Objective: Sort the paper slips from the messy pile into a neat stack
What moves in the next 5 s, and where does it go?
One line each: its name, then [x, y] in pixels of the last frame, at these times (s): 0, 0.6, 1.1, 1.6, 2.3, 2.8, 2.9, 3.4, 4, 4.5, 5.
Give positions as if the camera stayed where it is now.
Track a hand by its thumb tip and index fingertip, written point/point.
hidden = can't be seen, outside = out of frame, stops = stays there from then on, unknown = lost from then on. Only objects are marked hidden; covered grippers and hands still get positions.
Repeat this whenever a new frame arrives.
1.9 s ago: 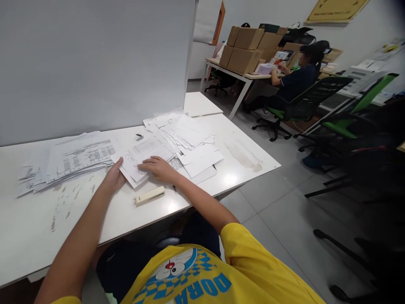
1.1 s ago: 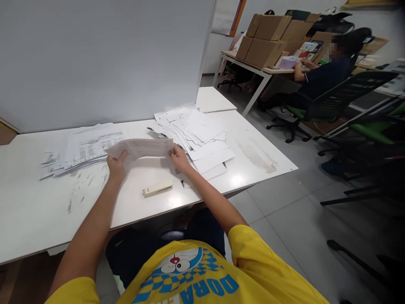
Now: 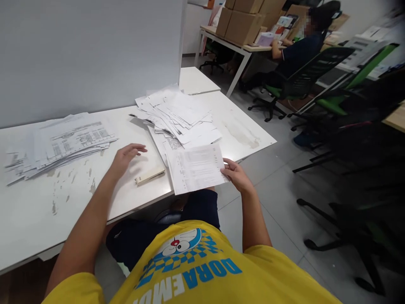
paper slip with faint printed text: [197, 167] [188, 171] [189, 172] [189, 172] [220, 136] [186, 152] [188, 155] [132, 137] [83, 138] [78, 142] [78, 142]
left hand: [138, 149]/[144, 148] [160, 167]/[162, 163] [158, 161]/[162, 151] [162, 164]/[165, 153] [155, 158]/[152, 140] [154, 163]/[152, 144] [157, 162]/[151, 140] [109, 135]/[102, 131] [92, 148]/[87, 137] [100, 151]/[104, 148] [152, 127]/[153, 120]
right hand: [218, 169]/[215, 158] [209, 166]/[204, 157] [211, 167]/[207, 160] [212, 167]/[207, 160] [238, 149]/[239, 142] [210, 157]/[207, 150] [210, 161]/[206, 155] [190, 147]/[186, 139] [188, 123]/[184, 122] [180, 126]/[180, 131] [205, 100]/[200, 103]

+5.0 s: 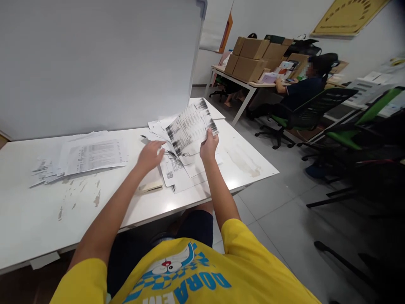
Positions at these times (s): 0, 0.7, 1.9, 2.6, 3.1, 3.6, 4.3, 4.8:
paper slip with black smudged edges: [192, 129] [205, 141] [187, 172] [192, 188] [190, 188] [189, 190] [152, 171] [126, 158]
left hand: [161, 149]/[163, 142] [187, 133]/[183, 127] [156, 173]/[158, 168] [157, 200]/[161, 183] [157, 200]/[161, 183] [157, 201]/[162, 184] [164, 211]/[162, 191] [105, 172]/[102, 161]
right hand: [210, 130]/[206, 132] [219, 145]/[229, 140] [208, 169]/[213, 172] [213, 186]/[215, 189] [210, 185]/[213, 186] [208, 187]/[210, 187] unknown

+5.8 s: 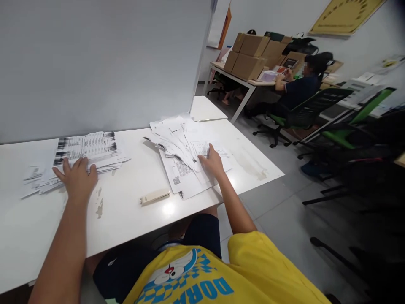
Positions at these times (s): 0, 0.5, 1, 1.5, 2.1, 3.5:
paper slip with two printed tables: [208, 152] [209, 145] [209, 146] [208, 141] [191, 192] [201, 198]
left hand: [93, 164]/[86, 157] [87, 163]/[68, 153] [88, 162]/[71, 153] [110, 168]/[106, 159] [175, 200]/[175, 195] [164, 206]/[164, 189]
right hand: [199, 155]/[208, 144] [202, 156]/[208, 150] [204, 157]/[206, 153] [214, 158]/[208, 154] [206, 186]/[213, 166] [223, 197]/[217, 189]

